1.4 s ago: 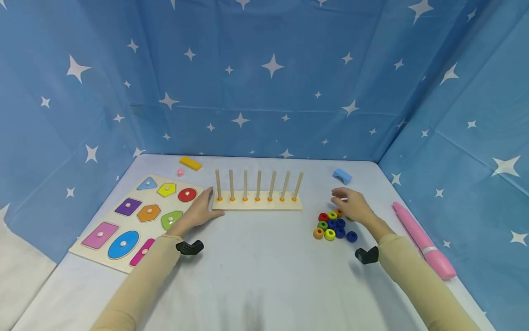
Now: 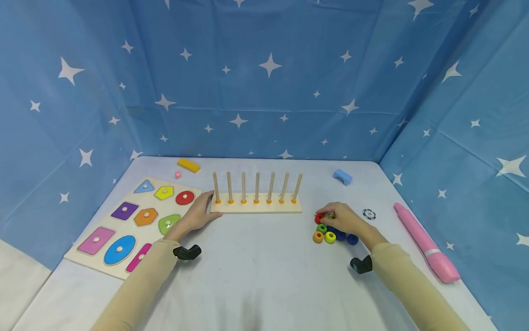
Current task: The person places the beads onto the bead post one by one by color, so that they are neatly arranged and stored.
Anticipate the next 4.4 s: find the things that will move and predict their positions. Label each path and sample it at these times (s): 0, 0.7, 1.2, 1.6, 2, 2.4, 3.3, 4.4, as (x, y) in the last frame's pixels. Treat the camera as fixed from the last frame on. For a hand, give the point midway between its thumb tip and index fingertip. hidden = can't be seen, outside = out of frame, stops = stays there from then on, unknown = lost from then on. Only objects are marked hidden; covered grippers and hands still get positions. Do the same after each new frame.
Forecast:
red bead: (319, 218) (310, 167) (250, 155) (220, 165) (214, 170) (215, 183) (217, 199) (217, 199)
right hand: (323, 217) (313, 167) (253, 154) (222, 163) (215, 169) (214, 168) (283, 148) (354, 212)

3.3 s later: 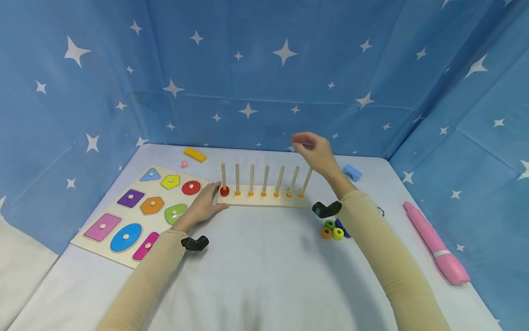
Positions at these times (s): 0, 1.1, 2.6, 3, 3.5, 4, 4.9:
green bead: hidden (360, 216) (329, 166) (297, 153) (255, 158) (237, 162) (238, 192)
right hand: (296, 142) (364, 210) (332, 165) (300, 152) (257, 157) (239, 161) (250, 157)

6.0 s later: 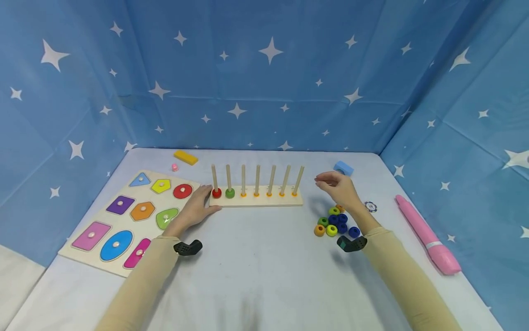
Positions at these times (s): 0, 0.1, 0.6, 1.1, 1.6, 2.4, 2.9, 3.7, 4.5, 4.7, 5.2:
green bead: (323, 222) (323, 222) (323, 222) (323, 222) (320, 213) (308, 157) (264, 155) (228, 164) (229, 188) stops
right hand: (322, 180) (322, 186) (324, 208) (323, 218) (323, 210) (310, 155) (266, 153) (227, 161) (230, 159) (240, 155) (292, 147)

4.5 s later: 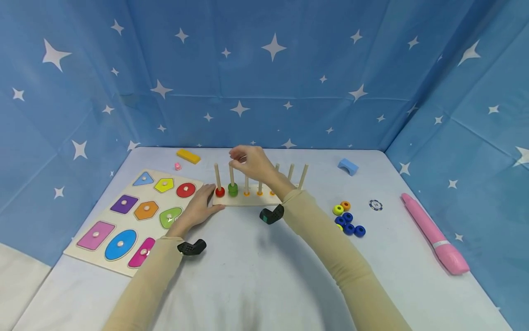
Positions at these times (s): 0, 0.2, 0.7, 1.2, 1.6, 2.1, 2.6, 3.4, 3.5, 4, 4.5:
orange bead: (345, 206) (345, 206) (345, 206) (345, 206) (345, 206) (345, 205) (343, 203) (317, 158) (311, 154) (266, 155) (247, 161)
right hand: (233, 158) (243, 154) (295, 145) (334, 173) (346, 191) (349, 201) (347, 201) (321, 156) (314, 152) (268, 153) (248, 159)

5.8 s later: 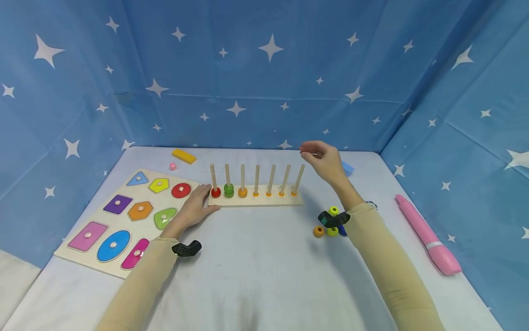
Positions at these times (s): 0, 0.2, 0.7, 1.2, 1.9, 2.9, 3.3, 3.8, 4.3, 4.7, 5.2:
orange bead: (318, 232) (318, 232) (318, 232) (318, 232) (317, 230) (284, 161) (254, 160) (244, 162) (242, 188) stops
right hand: (306, 150) (315, 159) (323, 190) (319, 223) (319, 228) (287, 159) (256, 158) (244, 161) (244, 160) (265, 153) (306, 153)

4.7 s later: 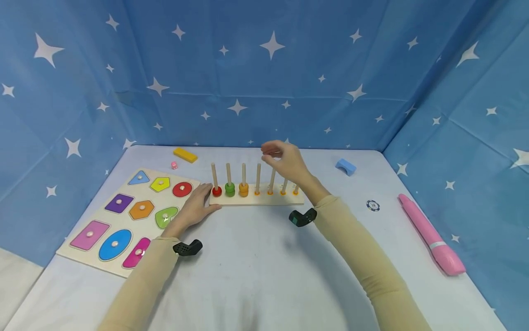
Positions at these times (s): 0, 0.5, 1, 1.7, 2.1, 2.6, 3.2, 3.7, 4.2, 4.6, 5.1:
yellow bead: (335, 210) (335, 210) (335, 210) (335, 211) (334, 210) (328, 186) (296, 156) (263, 159) (259, 163) (256, 193) (256, 193)
right hand: (266, 153) (307, 152) (328, 187) (341, 209) (339, 207) (333, 182) (301, 153) (267, 156) (261, 160) (265, 159) (293, 158)

